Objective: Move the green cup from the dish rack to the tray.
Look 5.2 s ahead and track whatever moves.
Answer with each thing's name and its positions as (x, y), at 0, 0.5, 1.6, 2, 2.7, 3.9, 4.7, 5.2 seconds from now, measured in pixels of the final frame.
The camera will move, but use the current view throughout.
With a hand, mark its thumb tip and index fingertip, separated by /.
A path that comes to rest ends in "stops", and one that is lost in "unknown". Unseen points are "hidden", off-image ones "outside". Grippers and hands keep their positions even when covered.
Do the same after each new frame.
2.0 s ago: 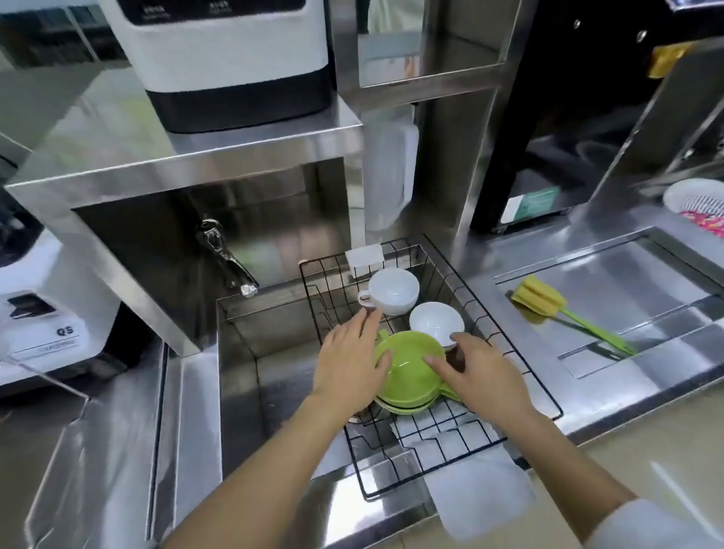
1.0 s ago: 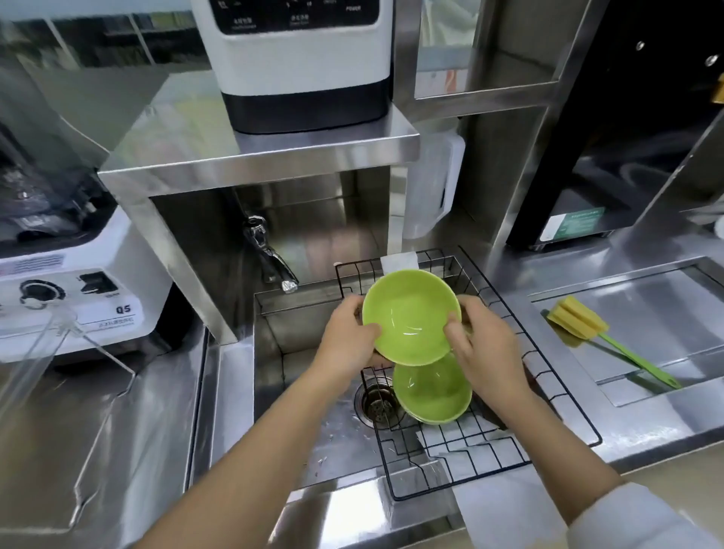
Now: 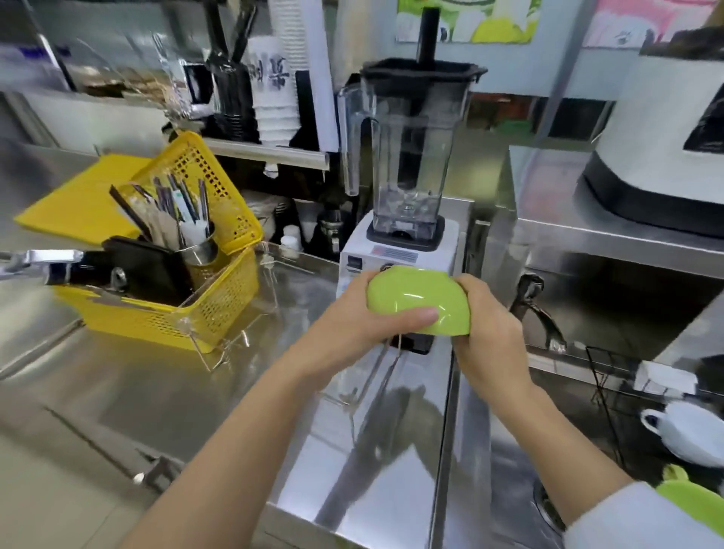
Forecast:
green cup: (419, 301) (303, 287) (263, 278) (266, 279) (259, 281) stops
green cup: (692, 504) (692, 504) (692, 504) (692, 504) (692, 504) (711, 535) (708, 423) (565, 364)
left hand: (440, 316)/(417, 282) (316, 310)/(283, 258) (265, 305)/(247, 251) (265, 304)/(248, 244) (477, 317)/(472, 266) (655, 484)/(653, 463) (721, 392)/(668, 392) (547, 320)/(521, 333)
right hand: (454, 324)/(450, 274) (315, 331)/(316, 259) (263, 309)/(275, 257) (262, 308)/(277, 253) (467, 316)/(500, 257) outside (719, 460)/outside (581, 389)/(542, 343)

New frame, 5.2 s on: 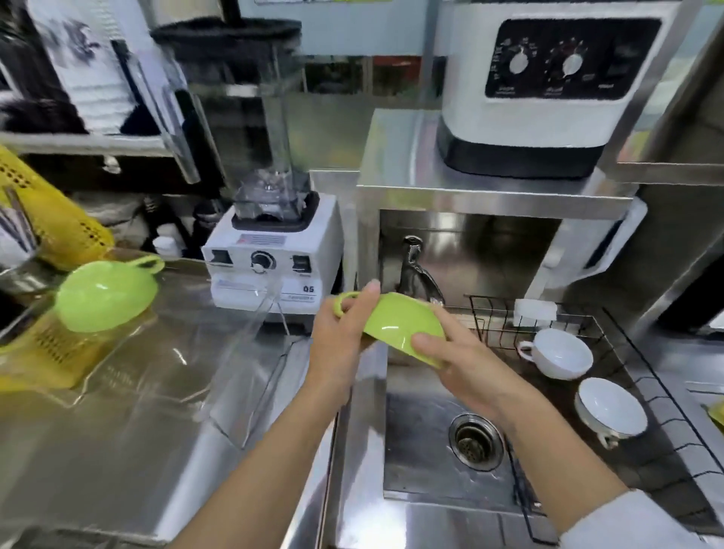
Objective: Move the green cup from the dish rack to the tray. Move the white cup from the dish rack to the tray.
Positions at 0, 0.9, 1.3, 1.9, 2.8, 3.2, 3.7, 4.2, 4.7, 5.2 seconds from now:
green cup: (403, 326) (179, 291) (190, 289) (208, 295) stops
white cup with gold handle: (611, 410) (611, 410) (611, 410) (611, 410) (611, 410) (599, 405) (585, 402) (558, 376) (450, 327) (215, 301)
left hand: (383, 286)/(374, 302) (203, 284)/(187, 271) (204, 281)/(199, 270) (227, 280)/(217, 254) (610, 398)/(573, 364) (595, 385)/(575, 389) (567, 403)/(580, 384) (557, 340)/(550, 354) (455, 324)/(430, 315) (208, 331)/(203, 274)
right hand: (405, 350)/(394, 307) (154, 329)/(200, 268) (163, 329)/(212, 265) (197, 309)/(241, 237) (591, 399)/(639, 372) (622, 406)/(647, 411) (620, 391)/(609, 407) (581, 353)/(565, 360) (458, 335)/(460, 320) (226, 340)/(239, 270)

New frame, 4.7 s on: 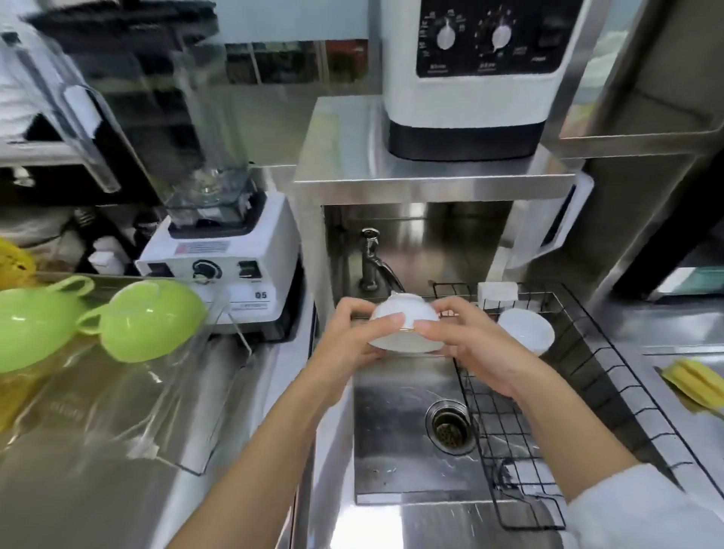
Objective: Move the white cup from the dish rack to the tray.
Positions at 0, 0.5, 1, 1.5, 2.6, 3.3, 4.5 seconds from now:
white cup with gold handle: (405, 324) (157, 322) (18, 373) (15, 385) outside stops
plain white cup: (526, 332) (526, 332) (526, 332) (526, 332) (526, 332) (518, 330) (494, 332)
left hand: (406, 321)/(384, 312) (115, 367)/(114, 299) (22, 415)/outside (43, 400)/outside (104, 323)/(91, 303) (510, 329)/(494, 312) (472, 325)/(484, 313)
right hand: (411, 333)/(415, 314) (141, 373)/(154, 290) (7, 427)/outside (38, 410)/outside (109, 354)/(102, 274) (507, 346)/(536, 318) (522, 298)/(496, 304)

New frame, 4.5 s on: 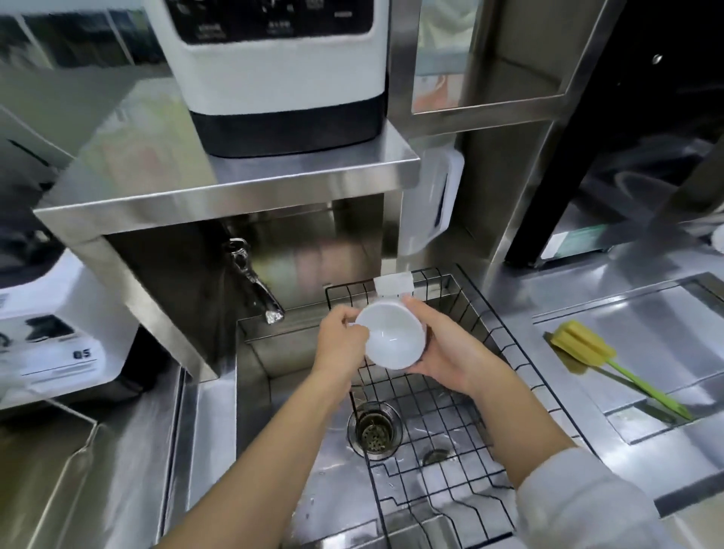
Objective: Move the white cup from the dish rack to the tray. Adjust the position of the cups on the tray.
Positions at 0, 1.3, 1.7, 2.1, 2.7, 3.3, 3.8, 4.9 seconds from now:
plain white cup: (391, 334) outside outside outside outside stops
left hand: (360, 335)/(369, 321) outside outside outside outside outside outside outside
right hand: (404, 299)/(382, 308) outside outside outside outside outside outside outside

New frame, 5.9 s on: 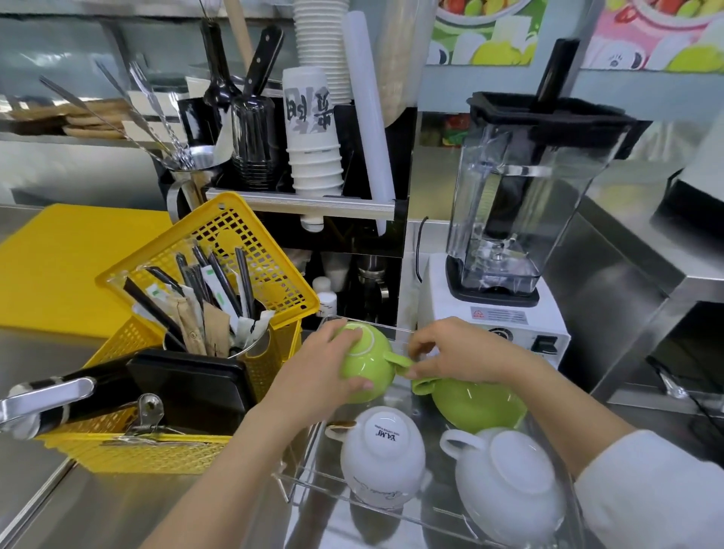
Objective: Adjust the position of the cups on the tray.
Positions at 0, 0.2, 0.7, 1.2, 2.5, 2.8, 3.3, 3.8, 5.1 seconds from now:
green cup: (478, 400) (478, 400) (479, 393) (484, 381) (475, 373) (475, 378) (473, 393) stops
left hand: (376, 377)/(363, 322) (397, 357)/(389, 318) (434, 375)/(420, 367) (443, 349)/(437, 347) (492, 373)/(498, 338) (494, 369)/(510, 337) (507, 398)/(515, 359) (487, 418)/(514, 359) (424, 502)/(360, 417)
right hand: (403, 371)/(407, 359) (418, 379)/(420, 349) (453, 407)/(435, 342) (453, 373)/(446, 325) (518, 343)/(507, 335) (524, 363)/(511, 352) (516, 391)/(514, 377) (512, 405)/(516, 396) (424, 459)/(388, 423)

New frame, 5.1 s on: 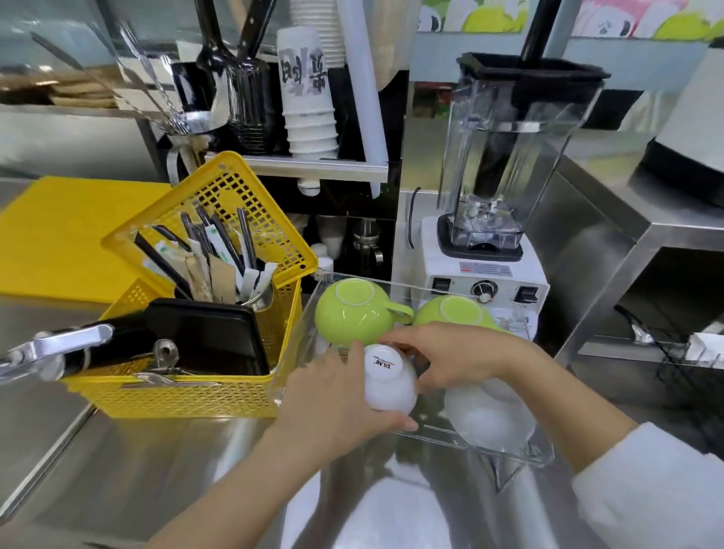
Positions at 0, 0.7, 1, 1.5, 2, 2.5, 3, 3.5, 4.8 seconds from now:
white cup with gold handle: (386, 380) (384, 384) (371, 380) (358, 377) (346, 375) (338, 373) stops
plain white cup: (489, 414) (489, 414) (489, 414) (489, 414) (489, 414) (489, 414) (489, 414) (496, 399) (465, 397)
left hand: (416, 419)/(359, 354) (386, 422)/(400, 339) (357, 419)/(398, 346) (373, 411)/(379, 333) (345, 401)/(374, 337) (348, 391)/(367, 319) (502, 383)/(461, 350) (561, 440)/(464, 396) (480, 447)/(466, 367)
right hand: (417, 384)/(384, 358) (416, 335)/(372, 322) (388, 337)/(369, 338) (391, 355)/(386, 354) (378, 380)/(383, 380) (377, 364)/(379, 352) (458, 356)/(469, 358) (469, 346)/(508, 367) (472, 335)/(453, 335)

